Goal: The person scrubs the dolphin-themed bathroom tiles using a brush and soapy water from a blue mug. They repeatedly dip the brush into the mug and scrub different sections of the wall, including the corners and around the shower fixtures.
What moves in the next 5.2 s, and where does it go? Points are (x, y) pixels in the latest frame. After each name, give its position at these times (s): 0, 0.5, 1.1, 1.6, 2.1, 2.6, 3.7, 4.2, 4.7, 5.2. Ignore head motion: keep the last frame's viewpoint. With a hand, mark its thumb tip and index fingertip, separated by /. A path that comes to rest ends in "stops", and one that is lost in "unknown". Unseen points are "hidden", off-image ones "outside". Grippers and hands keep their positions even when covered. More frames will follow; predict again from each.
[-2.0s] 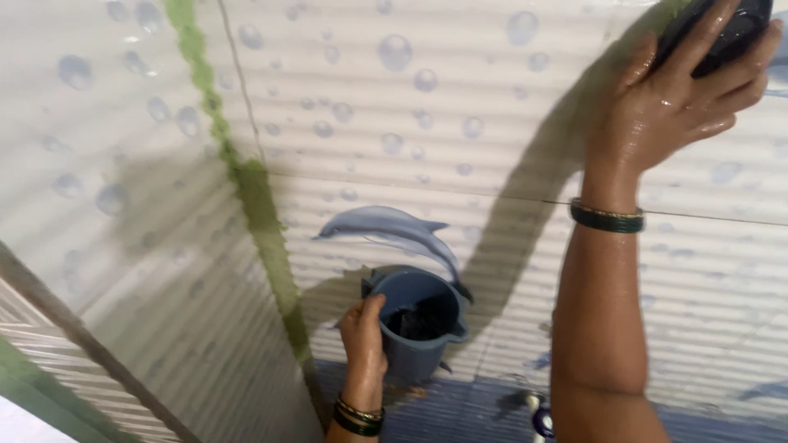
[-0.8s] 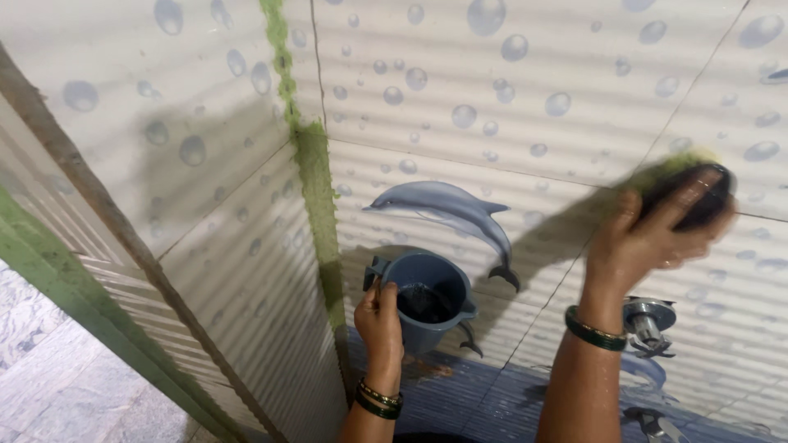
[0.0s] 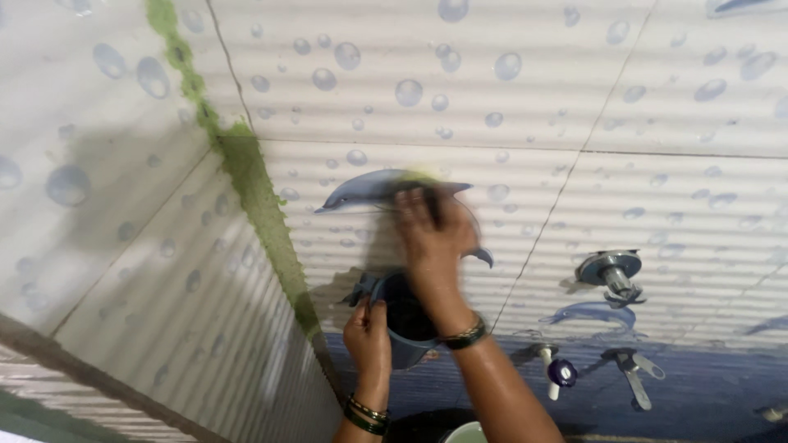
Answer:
blue plastic mug: (406, 320) (418, 318) (472, 327) (525, 305) (620, 283) (722, 235) (763, 235) (748, 237) (729, 237) (702, 245)
black scrub brush with green bristles: (425, 199) (517, 216) (563, 190) outside outside outside outside outside outside outside
left hand: (379, 303)/(386, 305) (387, 303)/(395, 320) (441, 311)/(445, 298) (489, 276)/(494, 288) (564, 244)/(570, 246) (668, 175)/(668, 179) (715, 172)/(714, 176) (706, 176)/(697, 177) (685, 194)/(681, 191) (649, 217)/(650, 228)
right hand: (410, 226)/(410, 198) (486, 229)/(521, 205) (532, 205)/(567, 168) outside outside outside outside outside outside outside

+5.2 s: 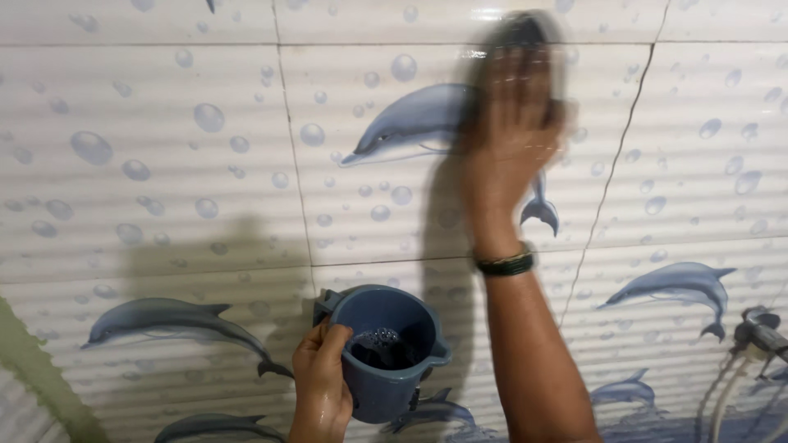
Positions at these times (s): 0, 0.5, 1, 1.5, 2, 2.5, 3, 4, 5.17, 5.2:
blue plastic mug: (385, 349) (403, 355) (417, 353) (372, 362) (305, 425) outside outside outside outside outside
black scrub brush with green bristles: (517, 59) (586, 125) (624, 183) (554, 227) (310, 409) outside outside outside (56, 354) (77, 355)
left hand: (343, 330)/(339, 341) (369, 341)/(360, 363) (381, 346)/(375, 365) (336, 360)/(332, 380) (268, 402)/(279, 416) (186, 430)/outside (124, 433)/outside outside outside outside
right hand: (487, 115)/(504, 61) (541, 158)/(586, 114) (580, 206)/(631, 175) (531, 259)/(560, 219) (327, 442)/(293, 427) outside outside (5, 264)/outside (89, 333)/outside (94, 348)/(10, 415)

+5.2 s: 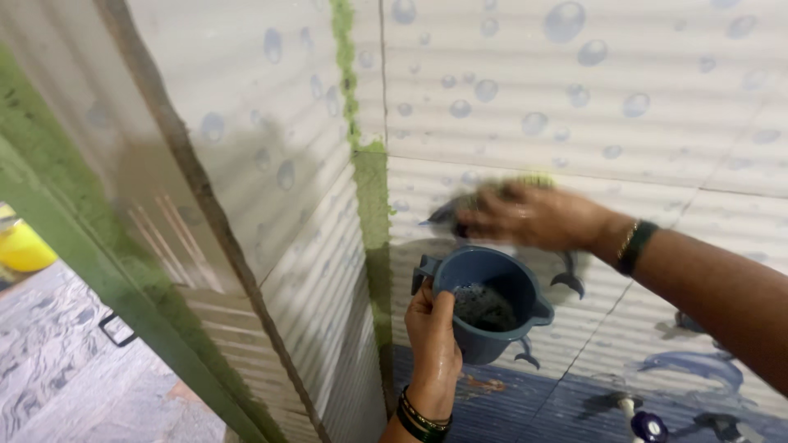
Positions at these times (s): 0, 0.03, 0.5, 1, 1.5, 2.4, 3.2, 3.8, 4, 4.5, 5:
blue plastic mug: (485, 303) (490, 304) (539, 316) (607, 317) (672, 330) (690, 344) outside outside outside (759, 344) (707, 333)
black scrub brush with green bristles: (499, 207) (517, 212) (578, 188) (650, 151) outside outside outside outside outside outside outside
left hand: (450, 289)/(443, 307) (453, 288)/(447, 309) (503, 293)/(500, 311) (567, 293)/(561, 318) (630, 310)/(621, 328) (650, 318)/(640, 335) (746, 344)/(732, 356) (784, 345)/(782, 352) (773, 346)/(773, 351) (711, 329)/(711, 324) (666, 319)/(670, 325)
right hand: (523, 195)/(456, 215) (525, 209)/(459, 247) (615, 182)/(545, 179) (693, 168)/(638, 167) outside outside outside outside outside outside outside

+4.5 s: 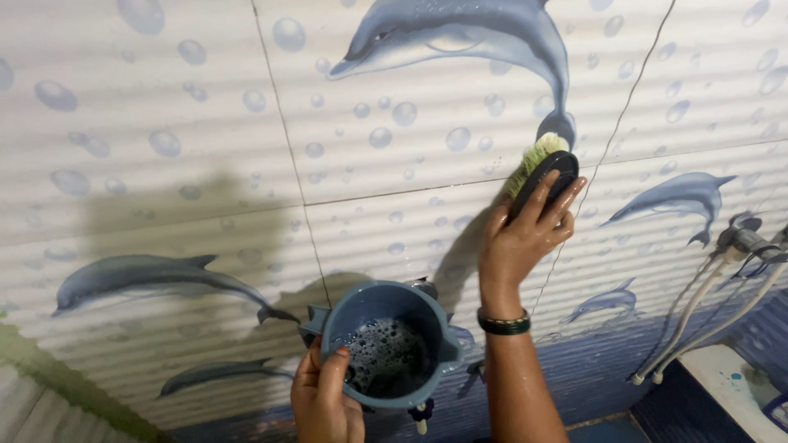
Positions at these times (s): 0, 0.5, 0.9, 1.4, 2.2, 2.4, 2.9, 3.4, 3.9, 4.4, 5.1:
blue plastic mug: (385, 345) (349, 348) (287, 367) (172, 402) outside outside outside outside (158, 415) (209, 395) (277, 370)
black scrub brush with green bristles: (542, 178) (421, 193) (370, 212) (326, 194) outside outside outside outside (138, 410) (220, 390) (254, 400)
left hand: (343, 347)/(343, 340) (311, 348)/(310, 356) (248, 367)/(239, 391) (125, 416)/(121, 436) outside outside outside outside (96, 396)/(99, 404) (167, 388)/(159, 398) (249, 408)/(244, 348)
right hand: (484, 206)/(523, 175) (411, 222)/(416, 196) (340, 238)/(355, 211) (284, 209)/(305, 184) outside outside outside outside (139, 442)/(143, 397) outside/(260, 347) (309, 411)/(320, 394)

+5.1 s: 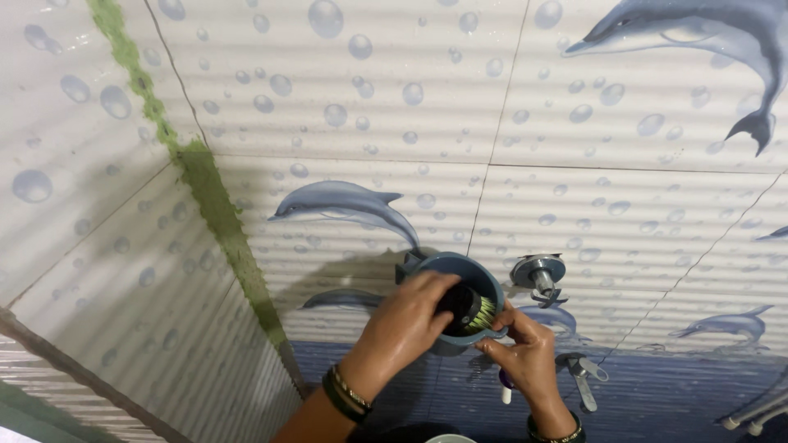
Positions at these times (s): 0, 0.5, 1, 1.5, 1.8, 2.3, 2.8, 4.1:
blue plastic mug: (456, 303) (449, 320) (454, 318) (441, 283) (440, 191) (426, 207) (403, 221) (451, 235)
black scrub brush with green bristles: (465, 310) (476, 311) (434, 221) (400, 147) outside outside outside outside
left hand: (454, 318)/(453, 273) (458, 342)/(478, 287) (443, 207)/(406, 155) (426, 155)/(325, 83) outside outside outside outside
right hand: (479, 340)/(491, 328) (475, 346)/(492, 333) (482, 334)/(495, 323) (476, 299)/(490, 289) (480, 225)/(490, 224) (472, 233)/(481, 220) (445, 215)/(453, 204) (560, 241)/(582, 227)

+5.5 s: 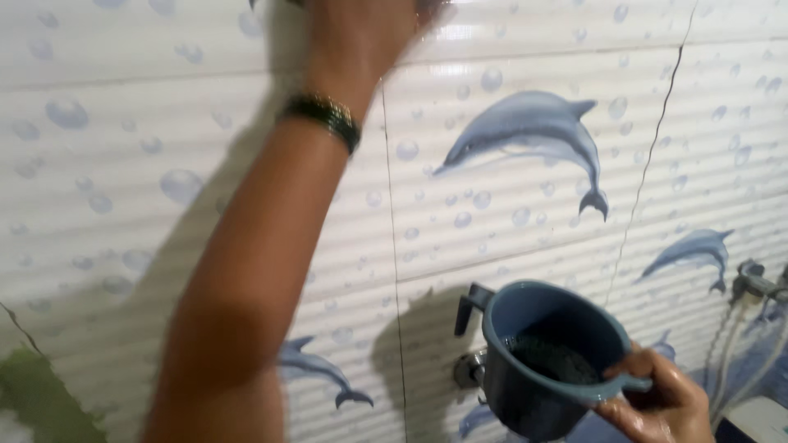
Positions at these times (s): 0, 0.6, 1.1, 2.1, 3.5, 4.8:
blue plastic mug: (552, 359) (537, 380) (545, 392) (569, 402) (578, 424) (498, 390)
black scrub brush with green bristles: (428, 7) hidden hidden (566, 39) (527, 288) (379, 124)
left hand: (433, 72)/(472, 27) (471, 53)/outside (490, 39)/(480, 22) (541, 53)/(564, 12) (539, 283)/(552, 256) (393, 153)/(377, 116)
right hand: (599, 399)/(616, 379) (583, 418)/(599, 399) (590, 432)/(602, 411) (607, 439)/(627, 421) outside (534, 417)/(549, 402)

